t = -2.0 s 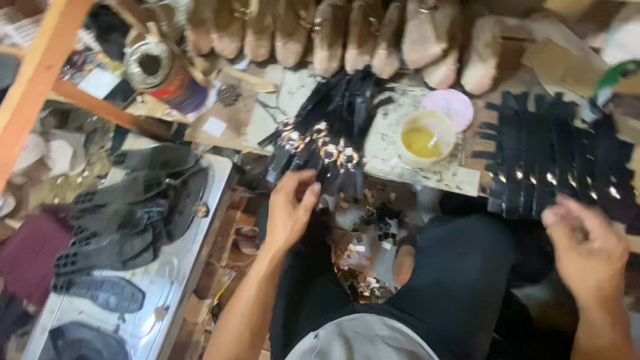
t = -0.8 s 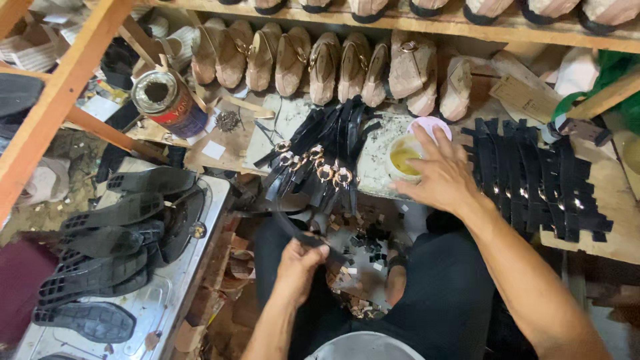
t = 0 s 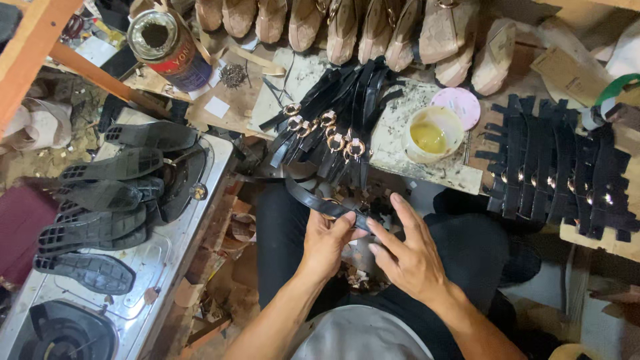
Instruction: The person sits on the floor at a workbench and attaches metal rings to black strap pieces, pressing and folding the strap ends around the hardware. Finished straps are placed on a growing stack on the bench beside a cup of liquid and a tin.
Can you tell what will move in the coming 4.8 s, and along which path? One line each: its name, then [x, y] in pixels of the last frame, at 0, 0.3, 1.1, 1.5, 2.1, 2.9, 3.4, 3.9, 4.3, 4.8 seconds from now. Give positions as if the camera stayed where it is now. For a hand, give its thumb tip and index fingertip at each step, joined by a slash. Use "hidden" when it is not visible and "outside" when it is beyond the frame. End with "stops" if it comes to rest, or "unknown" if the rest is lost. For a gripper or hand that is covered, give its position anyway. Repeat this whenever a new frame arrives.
black strap with gold ring: [322, 206] [327, 204] [374, 207] [356, 228] [376, 225] [382, 236] [375, 219] [520, 241] outside outside
left hand: [350, 214]/[341, 203] [359, 213]/[351, 199] [383, 252]/[384, 229] [349, 207]/[354, 196] [380, 224]/[380, 208] [391, 228]/[393, 207] [375, 209]/[375, 188] [369, 220]/[368, 203] [387, 241]/[389, 226] [390, 237]/[392, 226]
right hand: [374, 246]/[371, 220] [388, 238]/[376, 223] [381, 235]/[391, 203] [373, 250]/[375, 211] [426, 184]/[431, 174] [412, 220]/[393, 209] [392, 259]/[395, 218] [527, 243]/[551, 218] outside outside

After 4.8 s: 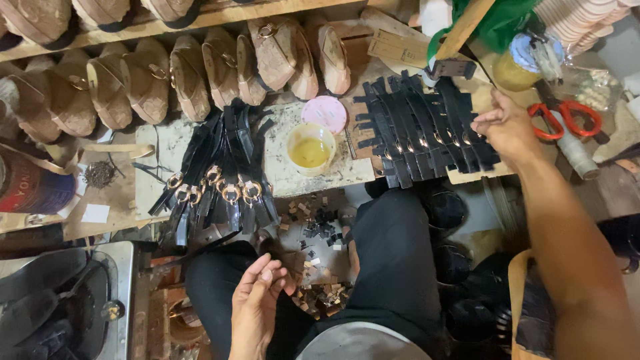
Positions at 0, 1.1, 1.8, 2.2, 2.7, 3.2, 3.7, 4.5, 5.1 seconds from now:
black strap with gold ring: [477, 130] [485, 117] stops
black strap with gold ring: hidden [190, 180] [245, 279] [260, 294] [292, 255] [294, 271] [288, 284] [272, 272] [272, 279]
left hand: [265, 273]/[269, 257] [204, 157]/[195, 145] [238, 261]/[237, 250] [256, 273]/[261, 272] [290, 256]/[295, 237] [289, 277]/[295, 242] [285, 273]/[289, 262] [270, 262]/[273, 241] [262, 268]/[263, 244]
right hand: [477, 130]/[497, 95] [415, 238]/[406, 214] [319, 178]/[318, 149] [304, 175]/[314, 152] [306, 255]/[293, 225] [311, 244]/[297, 233] [311, 196]/[306, 174] [290, 248]/[267, 235] [292, 264]/[275, 239]

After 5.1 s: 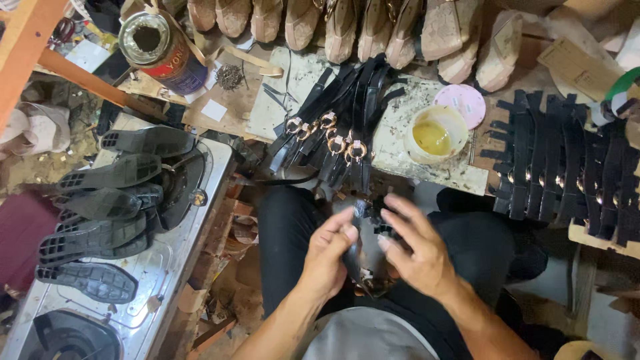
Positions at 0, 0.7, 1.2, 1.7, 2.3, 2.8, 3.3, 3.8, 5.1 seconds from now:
black strap with gold ring: [355, 245] [335, 225] [320, 226] [326, 213] [333, 219] [379, 241] [525, 244] [620, 194] [623, 127]
left hand: [352, 232]/[358, 210] [371, 270]/[374, 271] [349, 248]/[351, 246] [353, 222]/[358, 223] [357, 227]/[361, 228] [408, 283]/[409, 282] [434, 295]/[431, 289] [436, 304]/[432, 295] [448, 253]/[443, 248]
right hand: [383, 242]/[383, 212] [377, 255]/[378, 217] [439, 181]/[453, 169] [393, 250]/[378, 229] [407, 254]/[389, 239] [413, 281]/[422, 241] [584, 277]/[597, 232] outside outside

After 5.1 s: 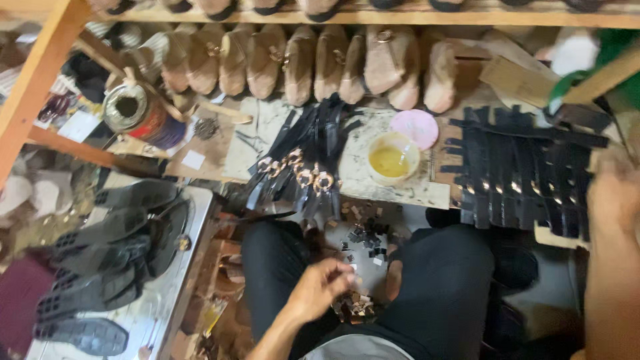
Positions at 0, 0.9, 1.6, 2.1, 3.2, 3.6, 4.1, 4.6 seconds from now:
black strap with gold ring: hidden [265, 216] [266, 243] [279, 236] [310, 250] [307, 246] [313, 249] [324, 258]
left hand: [352, 277]/[352, 272] [292, 229]/[289, 231] [283, 250]/[280, 239] [303, 243]/[300, 231] [289, 231]/[295, 224] [300, 246]/[301, 234] [313, 237]/[316, 224] [322, 252]/[327, 235]
right hand: [599, 154]/[620, 140] [413, 230]/[421, 208] [349, 231]/[350, 223] [339, 259]/[318, 245] [325, 274]/[324, 234] [361, 198]/[369, 176] [322, 243]/[303, 223] [343, 227]/[319, 218]

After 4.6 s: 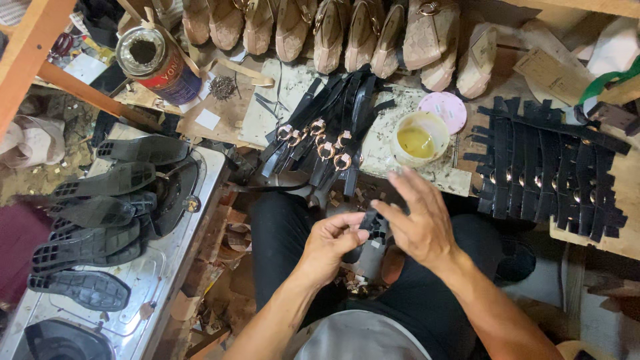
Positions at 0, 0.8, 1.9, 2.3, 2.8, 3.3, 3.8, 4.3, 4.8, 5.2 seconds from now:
black strap with gold ring: [360, 240] [359, 245] [403, 249] [530, 198] [579, 157] [579, 149] stops
black strap with gold ring: hidden hidden hidden hidden hidden hidden [308, 143] [280, 132] [330, 247] [297, 248]
left hand: [364, 234]/[368, 219] [364, 243]/[367, 219] [362, 232]/[356, 207] [382, 247]/[371, 217] [379, 252]/[375, 232] [381, 230]/[377, 216] [317, 152]/[306, 141] [280, 155]/[278, 157] [345, 277]/[336, 275] [320, 251]/[313, 245]
right hand: [392, 212]/[374, 202] [389, 233]/[369, 213] [478, 277]/[494, 225] [593, 218]/outside [636, 166]/outside [624, 178]/outside [566, 232]/[578, 219] [527, 224]/[536, 202] [421, 182]/[434, 152] [431, 186]/[450, 164]

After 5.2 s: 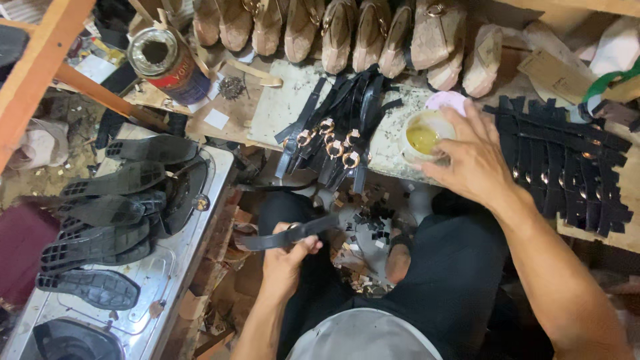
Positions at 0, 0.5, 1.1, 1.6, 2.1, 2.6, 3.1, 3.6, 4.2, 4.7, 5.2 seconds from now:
black strap with gold ring: [290, 235] [353, 228] [347, 225] [343, 223] [347, 234] [356, 227] [359, 228] [365, 227] [367, 231] [360, 216] [372, 236]
left hand: [312, 238]/[306, 232] [371, 237]/[365, 228] [364, 226]/[359, 224] [358, 224]/[354, 223] [388, 256]/[389, 239] [345, 205]/[351, 203] [362, 212]/[369, 201] [366, 213]/[376, 196] [367, 224]/[380, 203] [356, 211]/[365, 195] [349, 210]/[353, 193]
right hand: [419, 172]/[437, 151] [390, 235]/[390, 205] [400, 234]/[390, 224] [402, 229]/[390, 222] [387, 247]/[389, 213] [383, 237]/[381, 206] [420, 157]/[432, 155] [392, 206]/[378, 187] [403, 204]/[384, 190] [387, 241]/[383, 204] [411, 264]/[412, 226]

